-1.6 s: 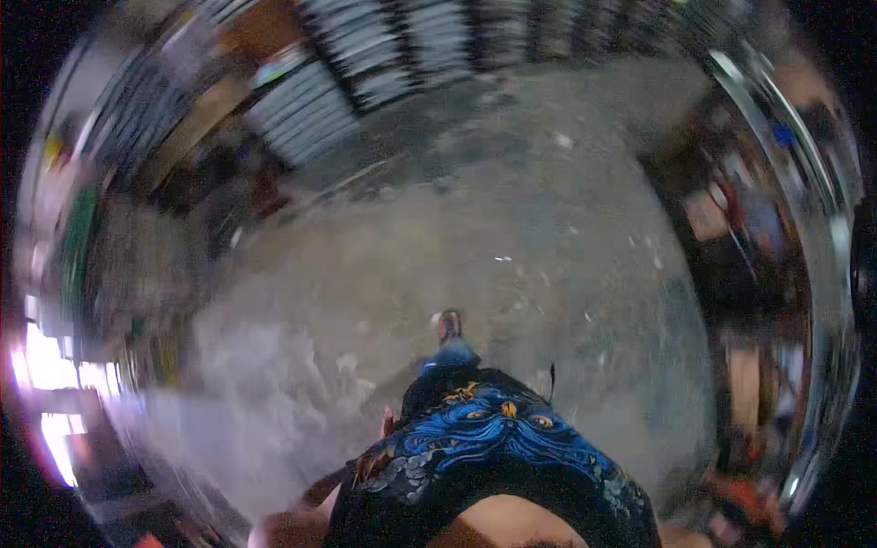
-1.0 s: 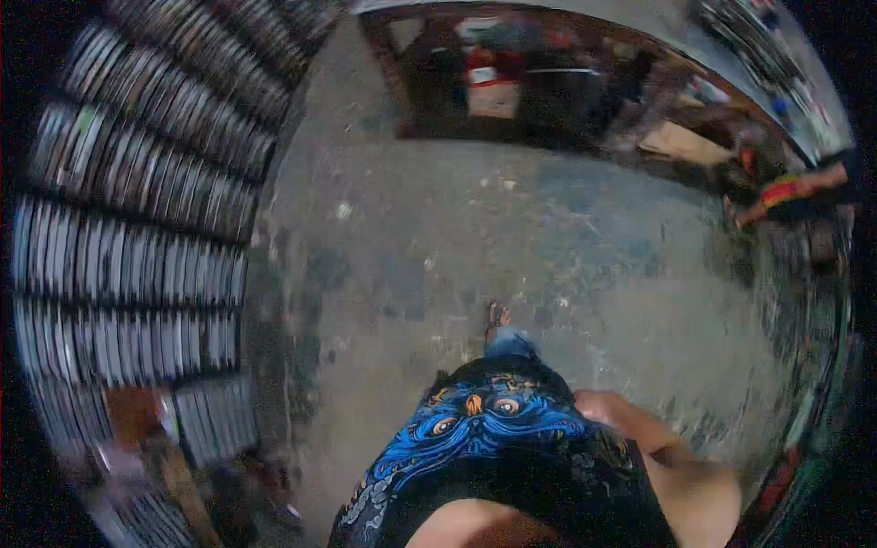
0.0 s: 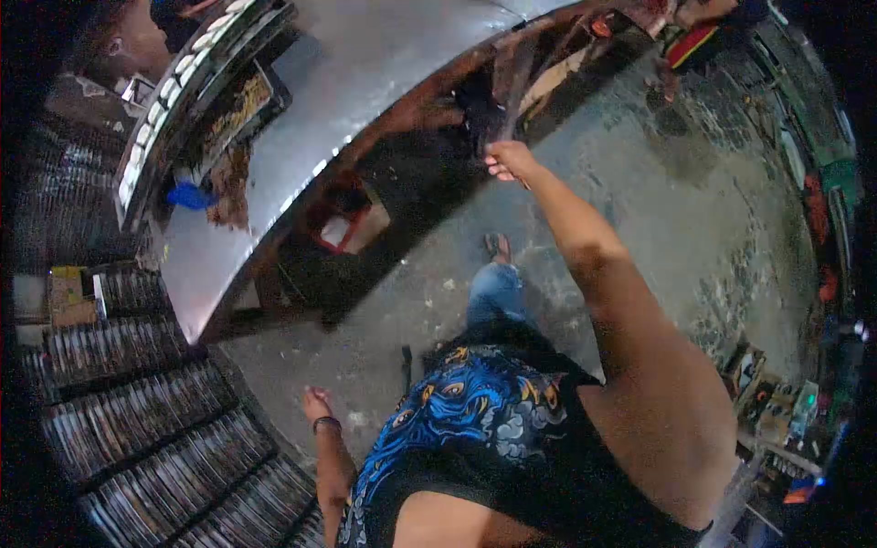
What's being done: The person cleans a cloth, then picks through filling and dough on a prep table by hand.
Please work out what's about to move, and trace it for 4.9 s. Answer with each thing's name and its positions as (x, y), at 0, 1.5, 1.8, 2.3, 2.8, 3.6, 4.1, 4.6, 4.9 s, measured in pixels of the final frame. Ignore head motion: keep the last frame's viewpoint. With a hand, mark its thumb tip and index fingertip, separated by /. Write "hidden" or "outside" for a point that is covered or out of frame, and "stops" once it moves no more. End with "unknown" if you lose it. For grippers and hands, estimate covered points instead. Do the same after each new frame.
black and olive cloth: (477, 115) (384, 336) (369, 337) (267, 363) (344, 302) (350, 310) (329, 365) (370, 324) (341, 367)
left hand: (309, 386)/(319, 388) (343, 409)/(327, 350) (307, 381)/(306, 359) (232, 406)/(224, 356) (274, 328)/(279, 324) (297, 323)/(310, 325) (296, 370)/(302, 359) (317, 329)/(324, 336) (297, 382)/(301, 364)
right hand: (487, 147)/(487, 151) (305, 323)/(278, 319) (277, 358)/(239, 362) (310, 237)/(267, 363) (287, 256)/(240, 288) (325, 312)/(278, 309) (333, 271)/(290, 296) (333, 322)/(317, 322) (346, 276)/(324, 326)

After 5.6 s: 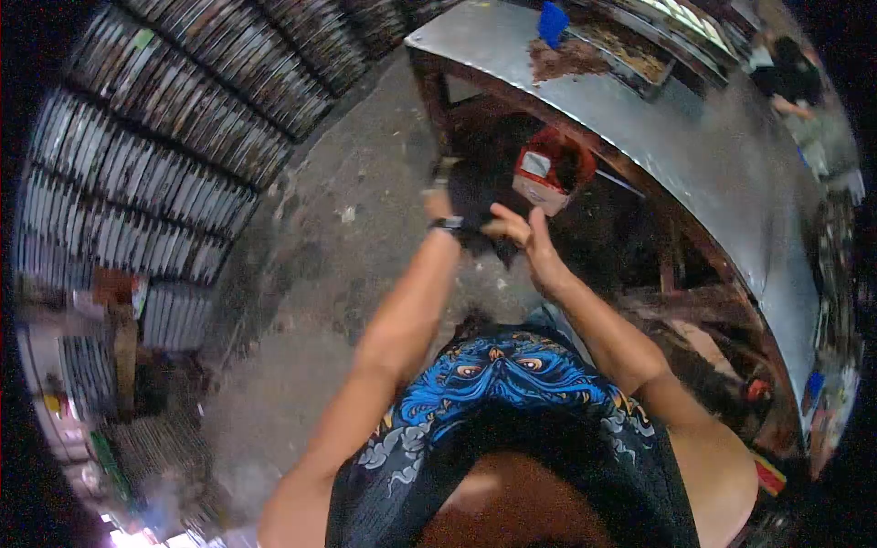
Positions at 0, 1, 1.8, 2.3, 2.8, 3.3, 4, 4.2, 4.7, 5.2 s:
black and olive cloth: (474, 203) (755, 176) (818, 250) (786, 176) (772, 175) (726, 161) (760, 154) (721, 119) (754, 185) (768, 171)
left hand: (466, 172)/(472, 173) (718, 161)/(704, 111) (809, 231)/(807, 182) (782, 158)/(776, 168) (784, 171)/(775, 168) (727, 141)/(715, 141) (767, 152)/(758, 148) (731, 113)/(716, 115) (759, 160)/(749, 163) (774, 151)/(765, 153)
right hand: (528, 210)/(498, 207) (774, 188)/(750, 166) (828, 284)/(822, 245) (814, 247)/(787, 185) (823, 209)/(811, 165) (802, 203)/(778, 154) (801, 188)/(777, 145) (804, 203)/(775, 146) (830, 213)/(818, 158) (825, 202)/(806, 145)

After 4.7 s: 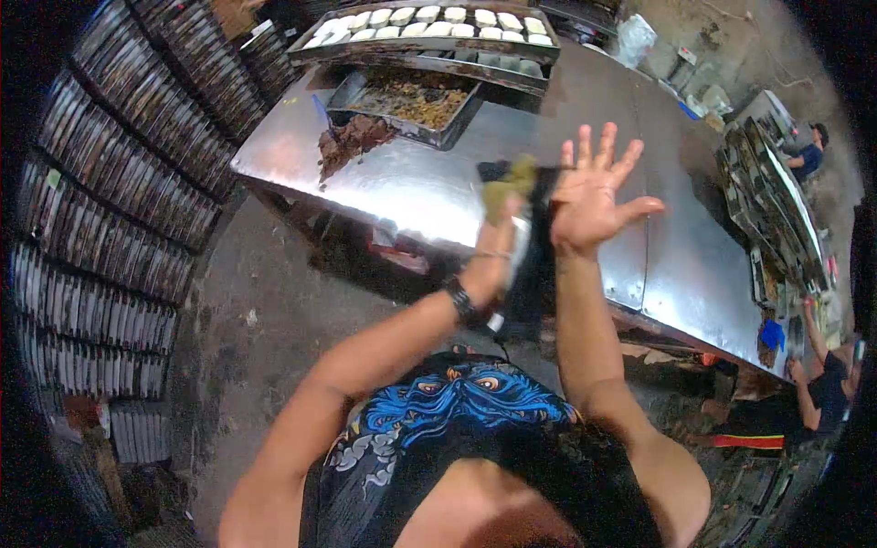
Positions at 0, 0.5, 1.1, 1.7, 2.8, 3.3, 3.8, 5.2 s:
black and olive cloth: (521, 226) (538, 198) (495, 192) (433, 168) (431, 171) (470, 170) (457, 193) (496, 243)
left hand: (508, 196)/(519, 195) (534, 170)/(535, 173) (452, 148)/(494, 150) (394, 129)/(424, 137) (413, 122)/(417, 134) (461, 148)/(439, 139) (424, 124)/(436, 131) (499, 209)/(506, 203)
right hand: (662, 213)/(633, 133) (648, 200)/(604, 126) (677, 181)/(601, 106) (573, 166)/(485, 124) (629, 173)/(554, 113) (593, 207)/(503, 158) (653, 213)/(560, 139) (511, 206)/(535, 174)

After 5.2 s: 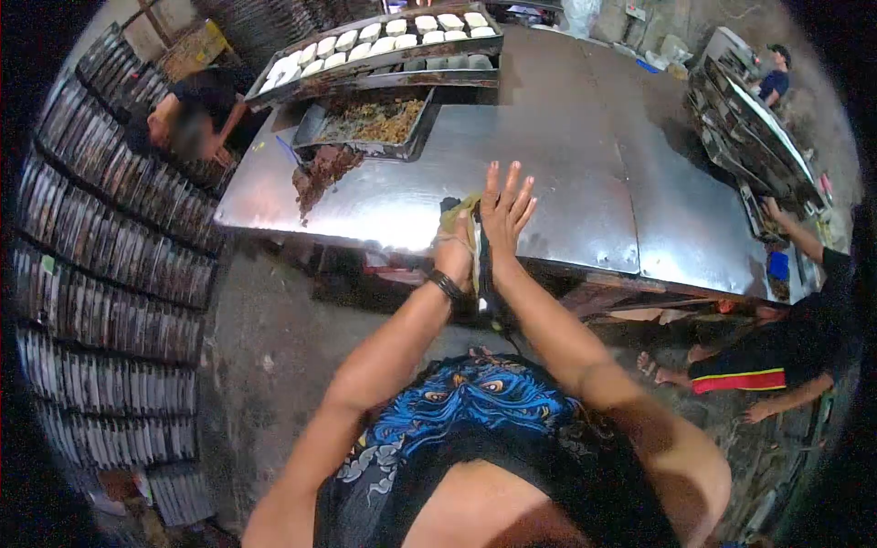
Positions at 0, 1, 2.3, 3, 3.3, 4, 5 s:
black and olive cloth: (473, 240) (425, 191) (354, 375) (302, 416) (325, 505) (295, 408) (543, 249)
left hand: (467, 207)/(474, 199) (520, 253)/(449, 187) (290, 539)/(286, 494) outside/(271, 462) (259, 544)/(246, 464) (307, 502)/(305, 428) (505, 275)/(533, 231)
right hand: (482, 201)/(496, 164) (458, 195)/(433, 200) (350, 337)/(328, 343) (293, 399)/(291, 404) (341, 519)/(313, 499) (293, 413)/(281, 379) (543, 266)/(560, 201)

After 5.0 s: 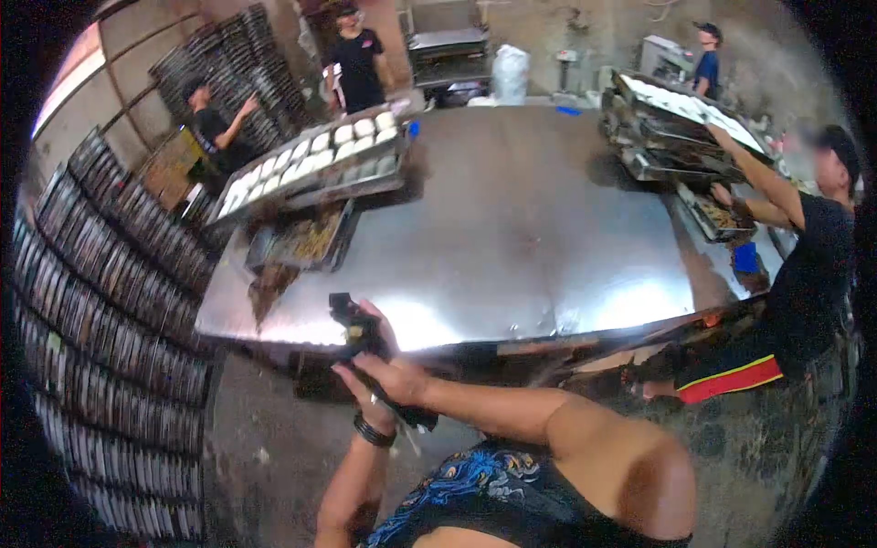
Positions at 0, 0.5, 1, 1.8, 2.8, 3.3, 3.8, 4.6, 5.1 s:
black and olive cloth: (362, 342) (354, 310) (235, 322) (396, 321) (481, 313) (488, 303) (540, 404) hidden hidden
left hand: (327, 366)/(365, 328) (330, 315)/(329, 299) (219, 344)/(231, 332) (398, 339)/(393, 321) (462, 310)/(487, 307) (464, 348)/(474, 327) (332, 366)/(353, 363) (335, 443)/(347, 444) (329, 429)/(339, 432)
right hand: (355, 357)/(367, 301) (332, 328)/(329, 293) (233, 301)/(202, 327) (400, 315)/(426, 288) (476, 323)/(483, 291) (505, 295)/(480, 308) (548, 378)/(536, 395) (481, 348)/(496, 342) (488, 358)/(499, 353)

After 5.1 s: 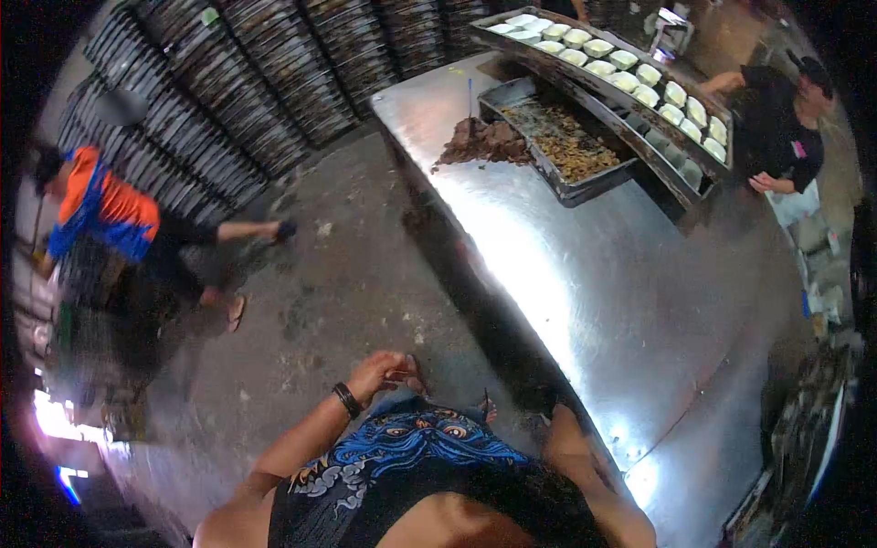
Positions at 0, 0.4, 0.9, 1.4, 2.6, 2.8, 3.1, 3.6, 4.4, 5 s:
blue plastic scraper: (470, 101) (470, 101) (470, 101) (470, 101) (517, 83) (598, 127) (577, 110) (583, 93) (569, 92) (566, 93)
left hand: (399, 356)/(404, 364) (362, 262)/(368, 269) (353, 271)/(351, 278) (364, 211)/(362, 223) (355, 96)/(356, 96) (394, 107)/(395, 105) (432, 130)/(429, 123) (436, 130)/(434, 125) (437, 140)/(434, 131) (438, 136)/(435, 130)
right hand: (564, 402)/(574, 405) (483, 355)/(495, 346) (545, 136)/(552, 131) (588, 89)/(595, 87) (525, 87)/(536, 78) (600, 135)/(611, 136) (589, 125)/(590, 114) (591, 107)/(594, 99) (585, 109)/(578, 94) (569, 98)/(571, 97)

